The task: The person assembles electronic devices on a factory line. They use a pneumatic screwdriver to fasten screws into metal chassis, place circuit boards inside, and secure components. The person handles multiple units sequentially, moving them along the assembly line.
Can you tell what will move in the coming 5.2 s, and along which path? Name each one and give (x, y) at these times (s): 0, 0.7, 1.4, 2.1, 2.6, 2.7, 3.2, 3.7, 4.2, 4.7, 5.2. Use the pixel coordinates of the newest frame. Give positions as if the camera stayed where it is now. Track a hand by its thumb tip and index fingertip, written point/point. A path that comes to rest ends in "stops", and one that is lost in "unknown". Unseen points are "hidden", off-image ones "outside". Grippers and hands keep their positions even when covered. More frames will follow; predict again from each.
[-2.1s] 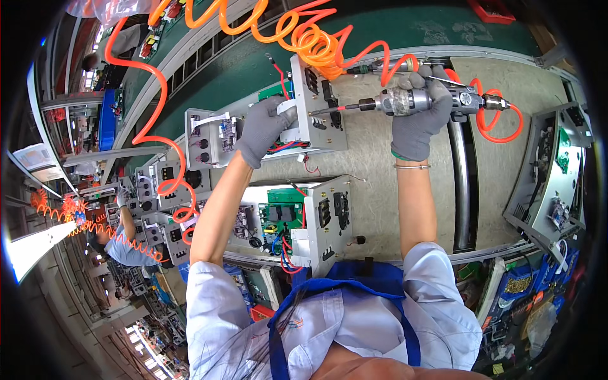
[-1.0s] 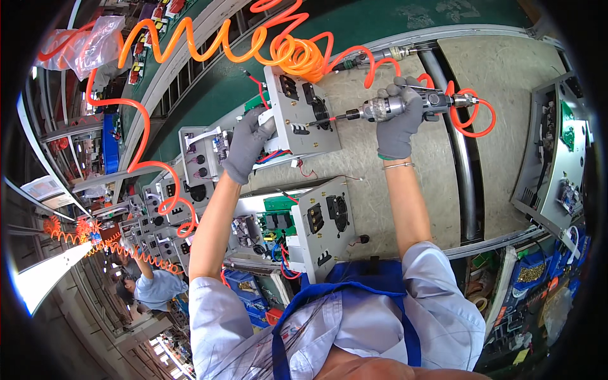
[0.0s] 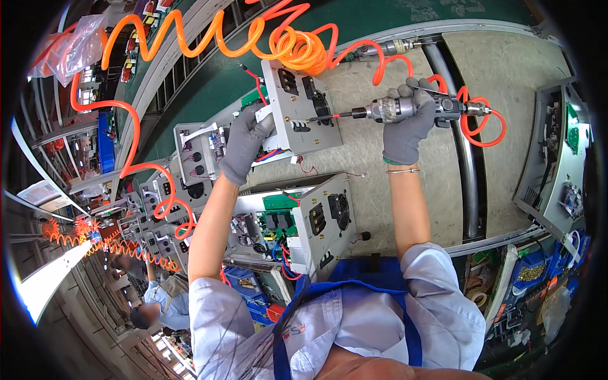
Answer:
silver pneumatic screwdriver with red hose: (416, 109) (413, 99) (405, 92) (440, 167) (389, 317) (385, 323) (400, 317) (440, 257) (429, 245) (427, 233) (423, 224)
left hand: (273, 117)/(272, 108) (274, 116)/(273, 108) (273, 116)/(273, 107) (268, 196)/(281, 175) (274, 248)/(287, 228) (274, 252)/(286, 234) (279, 263)/(299, 257) (306, 270)/(290, 214) (313, 267)/(300, 224) stops
right hand: (421, 94)/(422, 80) (418, 84)/(417, 69) (413, 81)/(414, 62) (470, 162)/(474, 116) (400, 328)/(434, 297) (393, 335)/(426, 306) (415, 328)/(443, 302) (449, 253)/(460, 233) (435, 238)/(444, 222) (432, 224)/(437, 208) (431, 217)/(436, 198)

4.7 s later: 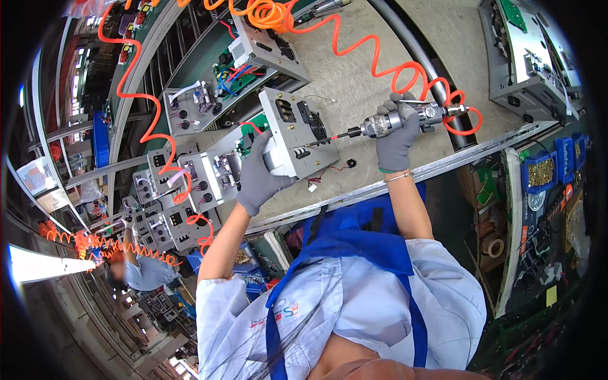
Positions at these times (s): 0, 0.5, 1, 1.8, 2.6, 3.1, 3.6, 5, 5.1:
silver pneumatic screwdriver with red hose: (404, 120) (398, 115) (399, 110) (381, 134) (386, 144) (395, 147) (406, 136) (404, 108) (412, 111)
metal chassis with wired circuit boards: (266, 147) (263, 146) (264, 146) (244, 153) (244, 153) (244, 153) (244, 153) (257, 150) (259, 148)
left hand: (295, 176)/(269, 129) (295, 178)/(271, 130) (295, 177)/(270, 128) (253, 167)/(265, 155) (257, 160)/(278, 156) (260, 162)/(275, 158) (262, 154)/(286, 158) (284, 154)/(272, 134) (290, 172)/(263, 124)
right hand: (404, 106)/(405, 94) (401, 101)/(402, 87) (401, 96)/(400, 82) (394, 127)/(391, 74) (404, 141)/(408, 88) (416, 143)/(419, 94) (429, 130)/(428, 85) (412, 95)/(411, 73) (417, 98)/(416, 79)

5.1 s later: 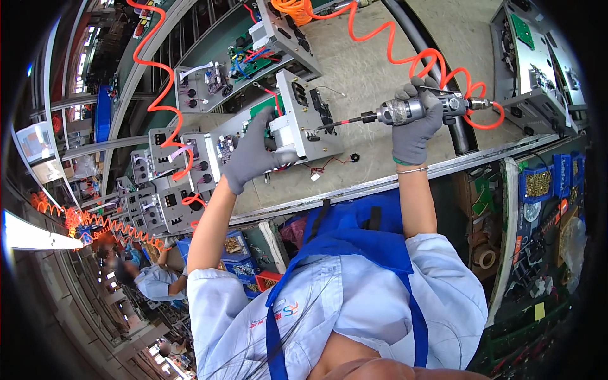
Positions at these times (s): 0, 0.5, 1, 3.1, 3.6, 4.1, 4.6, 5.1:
silver pneumatic screwdriver with red hose: (420, 107) (412, 112) (408, 107) (395, 109) (390, 109) (363, 102) (376, 83) (376, 83)
metal chassis with wired circuit boards: (266, 131) (268, 131) (268, 132) (257, 145) (262, 142) (259, 142) (290, 121) (290, 121)
left hand: (296, 156)/(273, 108) (304, 155)/(291, 110) (306, 154)/(289, 113) (203, 163)/(185, 159) (199, 163)/(189, 163) (198, 164)/(181, 156) (419, 106)/(390, 67) (528, 118)/(517, 91)
right hand: (426, 95)/(426, 78) (414, 99)/(415, 86) (409, 96)/(410, 85) (410, 132)/(403, 103) (398, 127)/(393, 110) (377, 110)/(384, 95) unknown

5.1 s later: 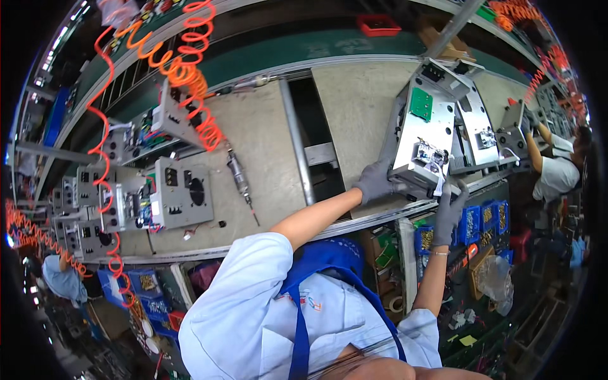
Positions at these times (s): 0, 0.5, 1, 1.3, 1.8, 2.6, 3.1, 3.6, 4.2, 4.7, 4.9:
metal chassis with small green board: (423, 128) (392, 137) (320, 160) (306, 162) (308, 178) (310, 186) stops
metal chassis with cutout opening: (473, 123) (473, 123) (473, 123) (473, 123) (473, 123) (445, 120) (436, 105) (385, 86) (385, 102) (380, 98) (380, 98)
left hand: (402, 186)/(395, 160) (360, 191)/(354, 173) (249, 166)/(259, 162) (222, 155)/(233, 149) (205, 162)/(230, 158) (463, 188)/(463, 166) (413, 131)/(419, 124) (317, 64)/(330, 62) (282, 102)/(281, 91) (234, 100)/(226, 88) (233, 101)/(228, 93)
right hand: (448, 186)/(461, 181) (399, 207)/(421, 194) (300, 259)/(300, 236) (398, 182)/(410, 166) (377, 190)/(379, 185) (464, 177)/(460, 167) (427, 165)/(420, 158) (440, 93)/(450, 83) (447, 119)/(447, 118) (453, 148)/(468, 136) (466, 185)/(482, 173)

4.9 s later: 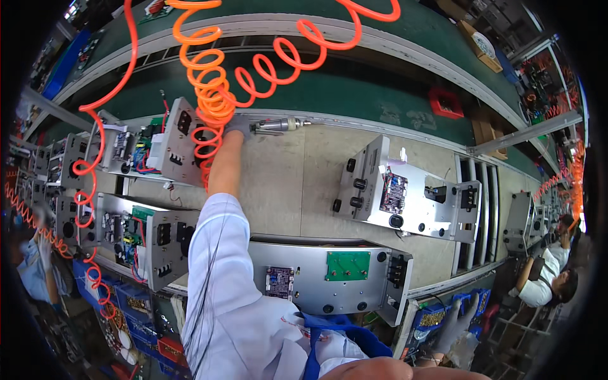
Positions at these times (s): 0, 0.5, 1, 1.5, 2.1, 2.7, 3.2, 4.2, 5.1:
pneumatic screwdriver with green collar and orange hose: (271, 125) (285, 151) (298, 289) (383, 303) (397, 379) outside (440, 377) (503, 317) (511, 240)
left hand: (248, 131)/(243, 119) (283, 156)/(272, 136) (232, 347)/(212, 319) (230, 350)/(230, 341) (391, 342)/(406, 337) (408, 328)/(409, 324) (408, 332)/(407, 330) (445, 298)/(445, 300) (446, 239)/(445, 234)
right hand: (461, 300)/(478, 291) (373, 247)/(386, 206) (314, 278)/(299, 254) (366, 321)/(354, 296) (383, 373)/(398, 366) (418, 374)/(429, 368) (427, 371)/(439, 363) (494, 331)/(498, 310) (513, 241)/(521, 224)

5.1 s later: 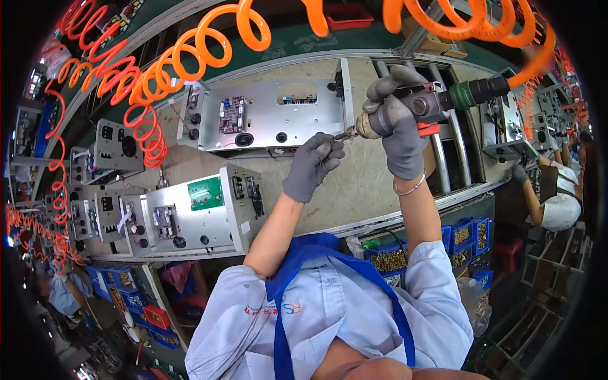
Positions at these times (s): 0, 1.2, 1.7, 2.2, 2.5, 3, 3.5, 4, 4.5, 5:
pneumatic screwdriver with green collar and orange hose: (410, 108) (382, 84) (378, 81) (377, 79) (376, 71) (351, 62) (333, 55) (325, 54) (358, 56) (355, 48)
left hand: (326, 144)/(333, 140) (312, 117)/(316, 121) (308, 115)/(310, 116) (306, 112)/(310, 116) (305, 109)/(308, 114) (316, 111)/(318, 114) (329, 146)/(334, 135) (269, 147)/(283, 133) (299, 79)/(303, 89) (292, 90)/(301, 90)
right hand: (392, 102)/(396, 70) (380, 71)/(384, 45) (376, 66)/(380, 41) (375, 65)/(377, 44) (372, 56)/(373, 39) (333, 61)/(334, 44) (313, 62)/(313, 45) (307, 62)/(309, 47) (342, 47)/(347, 33) (354, 35)/(361, 20)

